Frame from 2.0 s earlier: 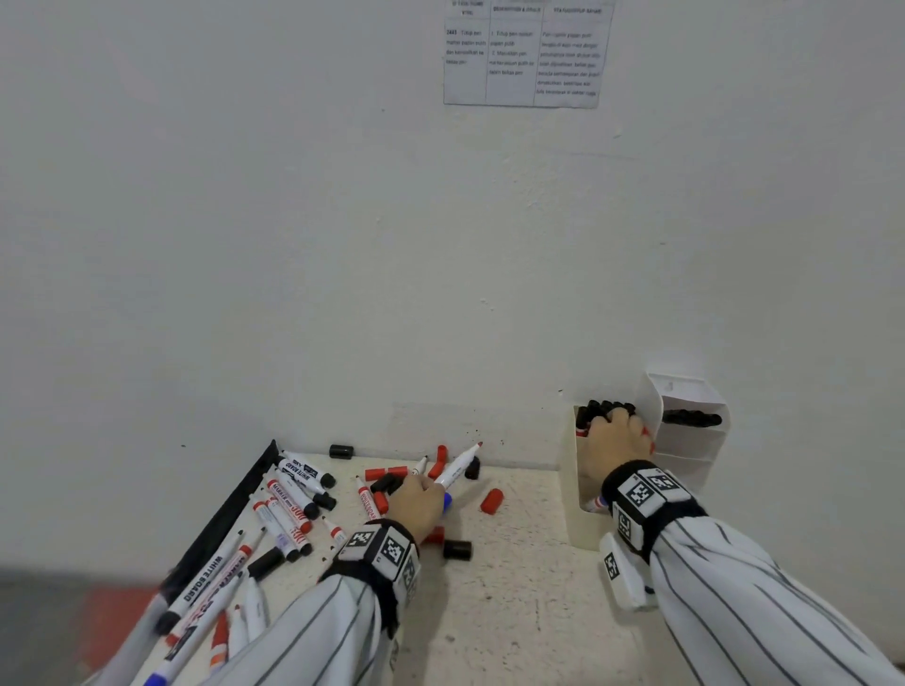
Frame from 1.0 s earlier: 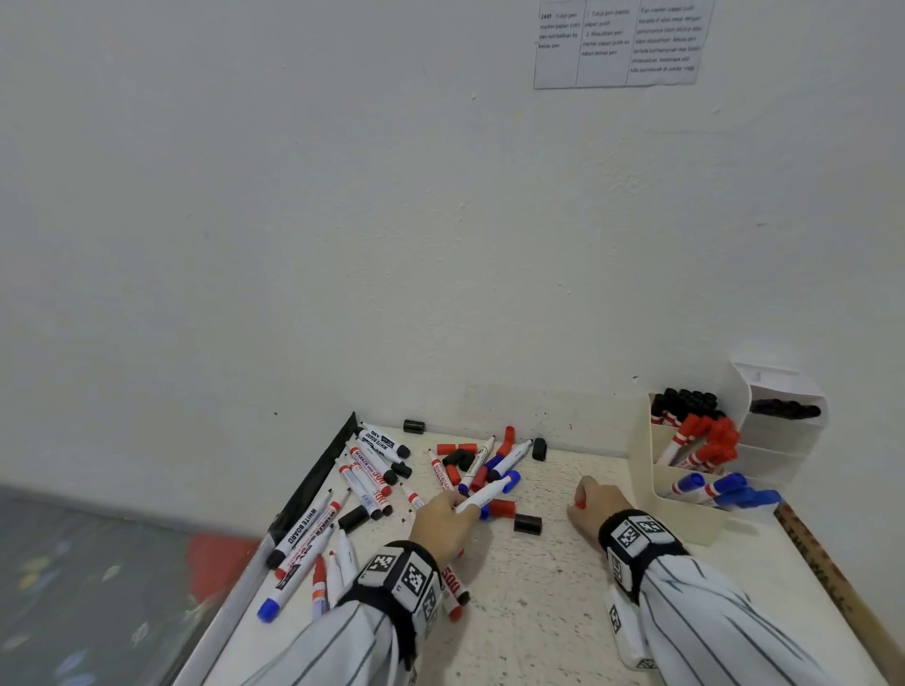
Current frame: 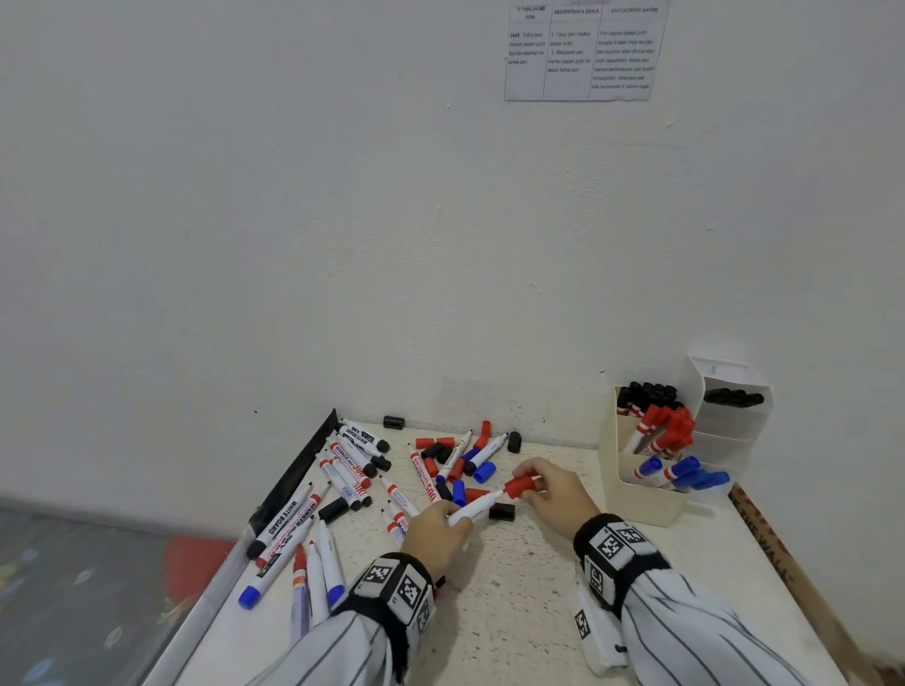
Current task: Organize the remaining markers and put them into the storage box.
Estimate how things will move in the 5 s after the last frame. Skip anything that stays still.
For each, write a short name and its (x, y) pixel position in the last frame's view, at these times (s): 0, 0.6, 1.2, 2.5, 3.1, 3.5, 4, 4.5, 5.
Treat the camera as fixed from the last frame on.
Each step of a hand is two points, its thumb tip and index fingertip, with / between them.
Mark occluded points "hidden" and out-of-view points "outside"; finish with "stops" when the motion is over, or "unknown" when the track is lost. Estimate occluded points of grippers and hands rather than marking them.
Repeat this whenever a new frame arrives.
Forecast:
white marker with red tip and black lettering: (477, 506) (494, 526) (503, 532) (506, 530) (504, 541) (503, 538) (510, 532) (509, 525) (528, 510)
red marker cap: (519, 487) (546, 510) (571, 501) (541, 523) (534, 532) (534, 528) (530, 521) (539, 516) (550, 503)
left hand: (467, 512)/(465, 505) (485, 535)/(488, 517) (490, 543)/(493, 523) (503, 533)/(501, 527) (508, 542)/(505, 529) (512, 537)/(507, 518) (507, 522)/(517, 545) (521, 517)/(521, 519) (532, 495)/(532, 517)
right hand: (525, 494)/(513, 478) (542, 516)/(544, 502) (562, 505)/(559, 484) (552, 499)/(542, 503) (539, 508)/(532, 510) (536, 491)/(540, 534) (528, 489)/(535, 520) (537, 481)/(546, 518) (552, 473)/(560, 502)

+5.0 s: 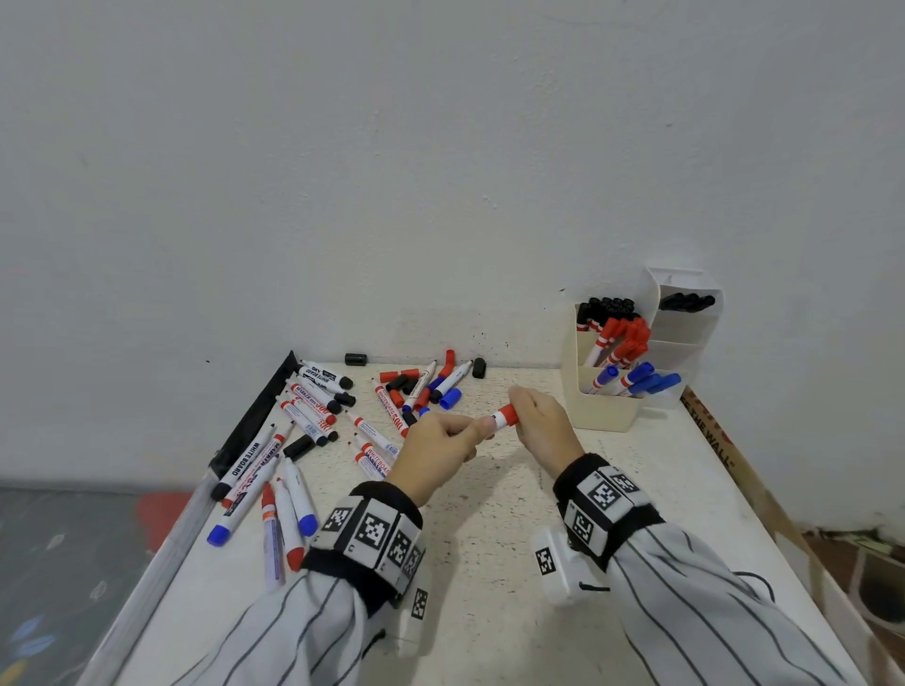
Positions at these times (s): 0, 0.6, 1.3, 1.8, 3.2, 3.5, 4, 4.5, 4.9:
white marker with red tip and black lettering: (489, 424) (493, 419) (482, 376) (640, 298) (700, 354) (684, 356) (666, 363) stops
red marker cap: (509, 414) (513, 406) (513, 353) (684, 257) (747, 352) (713, 362) (688, 363) stops
white marker with red bands and red lettering: (371, 465) (371, 465) (371, 465) (371, 465) (438, 411) (442, 404) (444, 393) (442, 387) (432, 381)
left hand: (492, 410)/(494, 431) (497, 404)/(503, 425) (376, 440)/(366, 446) (377, 442)/(363, 464) (392, 422)/(384, 438) stops
right hand: (512, 388)/(520, 414) (516, 380)/(522, 406) (509, 342)/(509, 344) (684, 257)/(682, 237) (736, 348)/(735, 344) (705, 374)/(698, 363) (685, 368)/(690, 361) (683, 361)/(697, 362) (684, 366)/(698, 365)

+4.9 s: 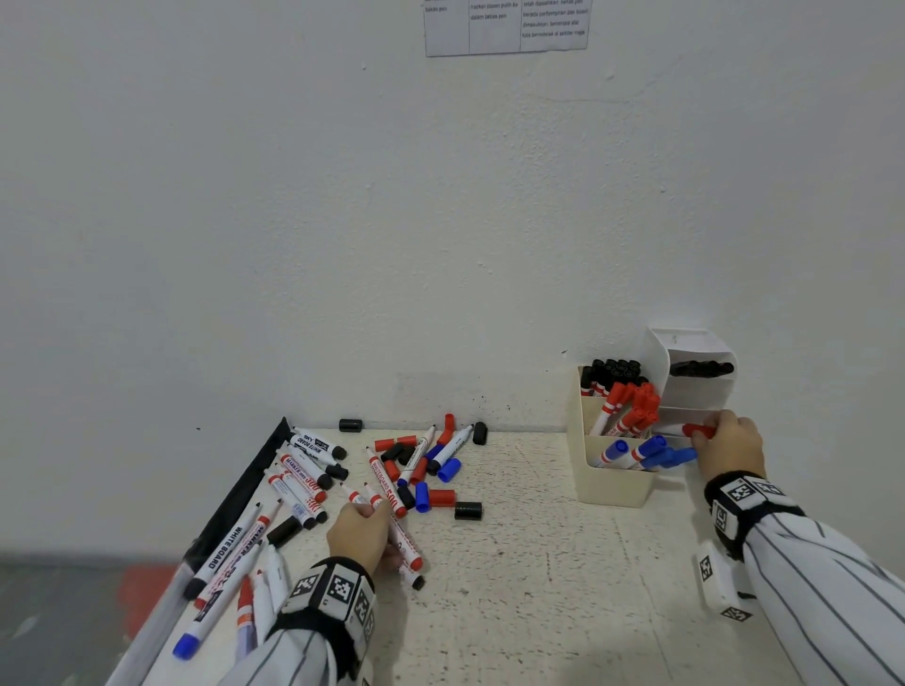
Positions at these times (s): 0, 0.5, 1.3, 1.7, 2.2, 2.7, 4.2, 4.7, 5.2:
white marker with red bands and red lettering: (400, 537) (397, 543) (385, 557) (373, 564) (366, 571) (397, 530) (456, 568) (459, 571) (428, 556)
red marker cap: (443, 498) (443, 498) (443, 498) (442, 497) (452, 466) (497, 439) (497, 530) (499, 535) (499, 513)
left hand: (384, 501)/(379, 516) (379, 505)/(375, 516) (371, 511)/(367, 518) (367, 515)/(362, 518) (368, 523)/(367, 526) (415, 524)/(408, 519) (462, 568)/(462, 531) (477, 572)/(474, 549) (440, 549)/(437, 537)
right hand: (699, 434)/(714, 432) (711, 444)/(714, 437) (603, 381)/(597, 376) (448, 504)/(442, 476) (445, 466)/(450, 457) (485, 449)/(478, 426) (501, 520)/(492, 525) (501, 524)/(490, 530) (502, 500)/(493, 510)

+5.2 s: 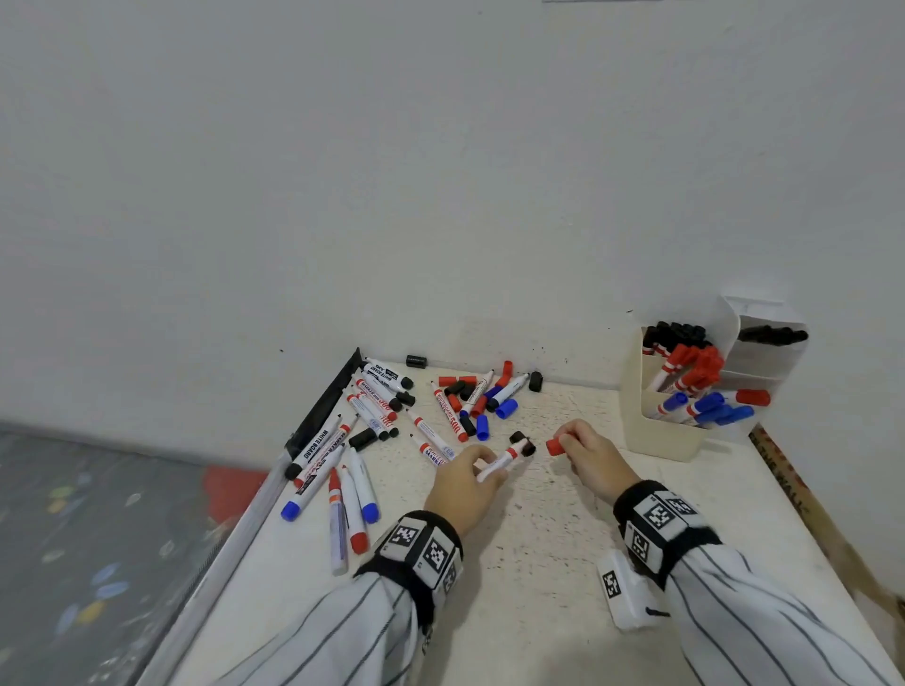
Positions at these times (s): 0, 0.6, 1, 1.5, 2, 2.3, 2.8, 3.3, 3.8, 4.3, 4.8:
white marker with red bands and red lettering: (501, 463) (420, 445) (415, 469) stops
red marker cap: (556, 446) (557, 436) (532, 439) (517, 445) (526, 435) (536, 448) (544, 467) (558, 463) (571, 456) (587, 441) (575, 433)
white marker with red tip and black lettering: (352, 511) (352, 511) (378, 491) (411, 466) (444, 440) (495, 471) (519, 477) (528, 472) (551, 464) (562, 448) (548, 445)
left hand: (504, 465)/(501, 456) (429, 464)/(412, 444) (385, 470)/(358, 445) (358, 479)/(344, 472) (445, 456)/(437, 440) (495, 480)/(492, 469) (521, 477)/(521, 471) (544, 467)/(544, 466) (562, 451)/(559, 469) (582, 437)/(582, 461) (575, 433)/(579, 446)
right hand: (562, 433)/(553, 440) (559, 430)/(555, 430) (532, 431)/(528, 432) (516, 436)/(513, 434) (526, 432)/(519, 422) (534, 447)/(526, 436) (541, 441)/(535, 454) (556, 434)/(564, 471) (576, 431)/(584, 461) (589, 415)/(597, 443) (571, 405)/(579, 438)

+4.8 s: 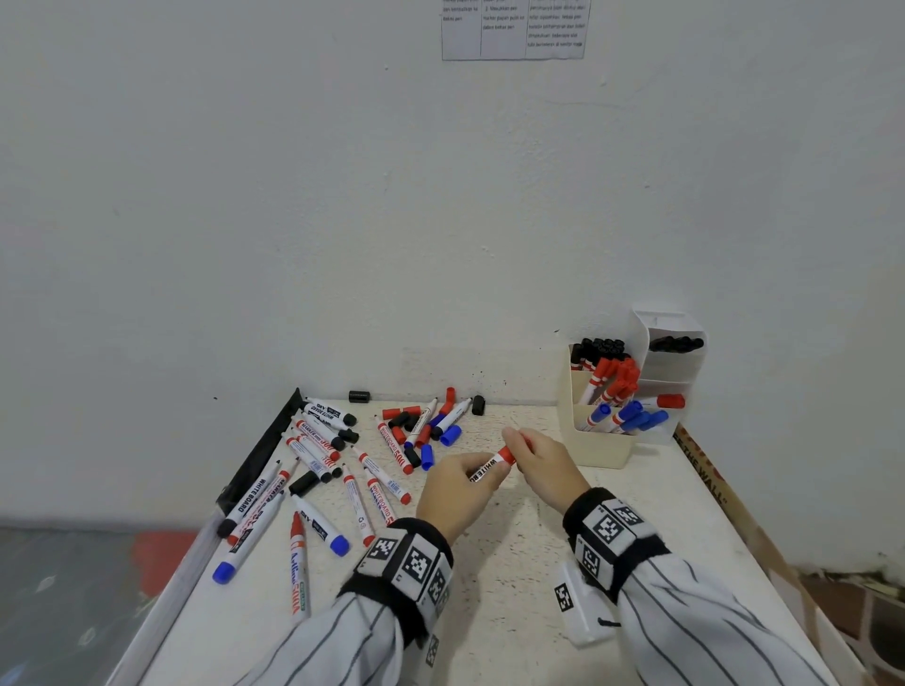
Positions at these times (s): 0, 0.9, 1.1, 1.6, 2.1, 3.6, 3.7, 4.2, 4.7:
white marker with red bands and red lettering: (359, 509) hidden hidden (395, 431) (393, 431) (377, 466) (366, 474) (347, 479) (347, 479)
red marker cap: (508, 454) (717, 384) (694, 395) (669, 396) stops
white marker with red tip and black lettering: (485, 468) (679, 389) (659, 396) (646, 397) (643, 398) hidden hidden hidden hidden
left hand: (507, 454)/(513, 466) (389, 481)/(368, 468) (395, 465)/(384, 458) (410, 450)/(401, 446) (413, 453)/(402, 449) (387, 453)/(365, 439) (376, 461)/(355, 445) (354, 468)/(339, 450) (359, 472)/(344, 455)
right hand: (503, 427)/(513, 458) (712, 384)/(712, 372) (692, 401)/(686, 389) (668, 403)/(673, 397) (669, 408)/(672, 397) (577, 342)/(564, 339) (523, 363)/(511, 362) (404, 433)/(393, 431) (394, 434)/(394, 438)

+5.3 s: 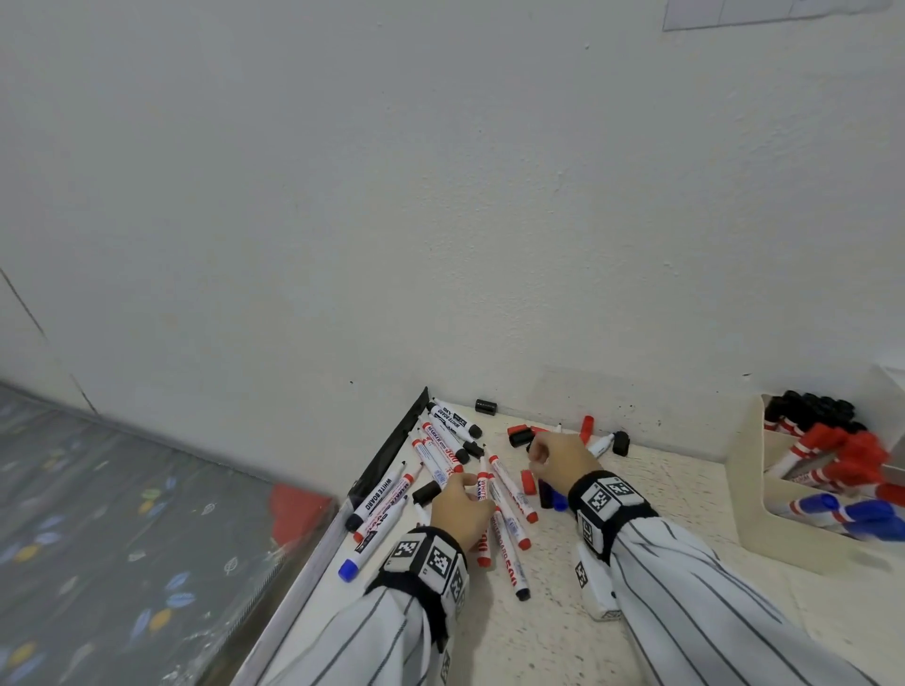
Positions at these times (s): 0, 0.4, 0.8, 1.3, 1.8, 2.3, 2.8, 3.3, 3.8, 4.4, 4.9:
white marker with red bands and red lettering: (484, 516) (486, 517) (502, 493) (552, 521) (571, 536) (760, 422) (827, 450) (788, 438) hidden hidden hidden
red marker cap: (529, 482) (535, 499) (561, 441) (577, 489) (593, 497) (802, 386) (873, 405) hidden hidden hidden hidden
left hand: (491, 496)/(480, 474) (494, 504)/(483, 479) (500, 502)/(505, 478) (572, 537)/(559, 508) (581, 512)/(597, 540) (504, 513)/(485, 501) (522, 519)/(503, 528) (511, 503)/(497, 501) (477, 484)/(465, 479) (476, 477)/(471, 469) (489, 480)/(488, 475)
right hand: (532, 458)/(528, 459) (533, 502)/(524, 490) (555, 434)/(552, 427) (572, 459)/(586, 497) (585, 462)/(590, 499) (796, 382)/(786, 377) (879, 418)/(862, 399) (800, 452)/(809, 435) (791, 442)/(807, 426) (566, 434)/(545, 424) (537, 448)/(530, 436)

